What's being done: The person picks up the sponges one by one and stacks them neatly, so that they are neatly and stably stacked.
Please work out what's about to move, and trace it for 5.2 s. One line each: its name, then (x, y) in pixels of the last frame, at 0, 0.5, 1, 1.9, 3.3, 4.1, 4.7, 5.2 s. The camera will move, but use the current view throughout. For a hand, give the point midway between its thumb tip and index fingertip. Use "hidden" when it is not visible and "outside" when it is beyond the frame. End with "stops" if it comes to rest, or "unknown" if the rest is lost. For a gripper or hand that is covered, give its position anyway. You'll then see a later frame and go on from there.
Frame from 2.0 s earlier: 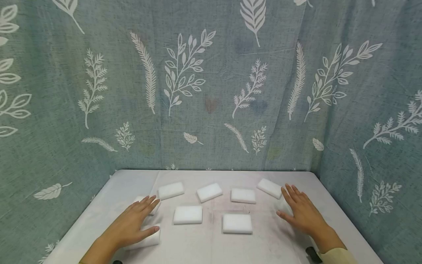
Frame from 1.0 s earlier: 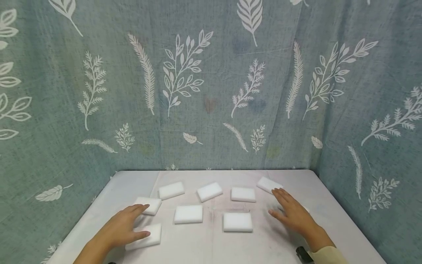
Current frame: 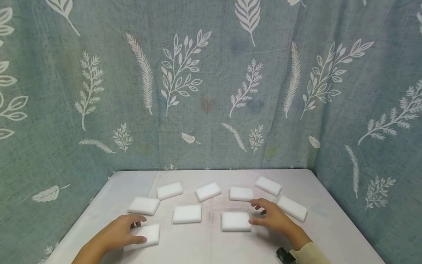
white rectangular sponge: (144, 236) (144, 236) (145, 232) (166, 216) (204, 210) (219, 212) (225, 213) (231, 215)
left hand: (139, 230) (132, 235) (132, 235) (152, 216) (191, 210) (204, 212) (211, 213) (217, 215)
right hand: (241, 210) (240, 218) (239, 220) (238, 220) (237, 217) stops

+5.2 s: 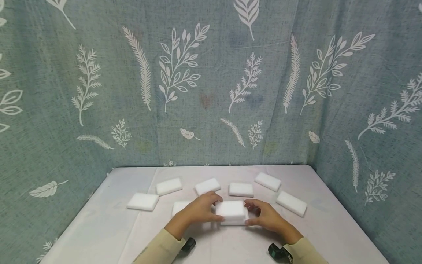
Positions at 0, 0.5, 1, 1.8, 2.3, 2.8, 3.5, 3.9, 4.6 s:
left hand: (216, 210) (218, 211) (217, 212) (218, 212) (218, 212) (217, 213) (206, 209) (191, 207) (175, 207)

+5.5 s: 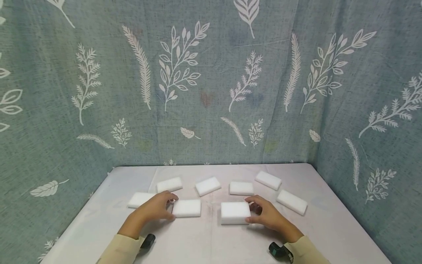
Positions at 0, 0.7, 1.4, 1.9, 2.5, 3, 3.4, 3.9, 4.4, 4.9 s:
white rectangular sponge: (187, 208) (187, 209) (191, 206) (197, 203) (208, 199) (216, 199) (223, 201) (229, 204) (232, 204) (234, 205)
left hand: (169, 208) (171, 209) (174, 205) (180, 203) (189, 200) (198, 200) (204, 201) (211, 203) (213, 204) (216, 204)

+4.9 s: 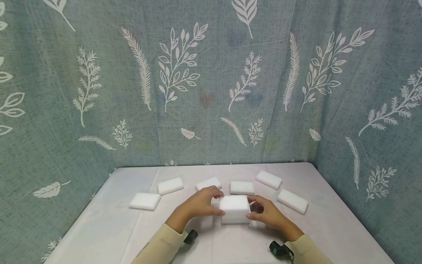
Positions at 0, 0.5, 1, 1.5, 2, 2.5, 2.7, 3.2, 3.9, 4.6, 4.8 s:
left hand: (216, 204) (218, 205) (218, 206) (218, 206) (208, 204) (185, 200) (175, 199) (155, 196) (136, 199) (133, 200) (133, 199)

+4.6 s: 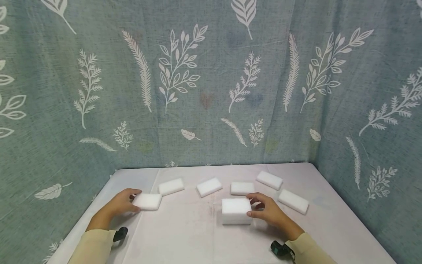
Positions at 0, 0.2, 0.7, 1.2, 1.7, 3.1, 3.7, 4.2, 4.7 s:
white rectangular sponge: (146, 201) (146, 201) (148, 198) (157, 195) (170, 191) (201, 191) (217, 196) (224, 197) (230, 199)
left hand: (134, 201) (133, 201) (136, 199) (146, 196) (158, 193) (188, 193) (202, 197) (210, 199) (215, 199)

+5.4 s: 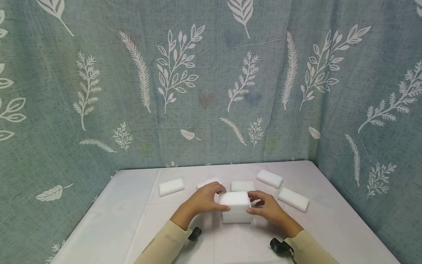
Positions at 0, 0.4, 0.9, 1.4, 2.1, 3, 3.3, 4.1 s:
left hand: (220, 200) (221, 202) (222, 203) (220, 204) (221, 203) (212, 202) (199, 200) (169, 185)

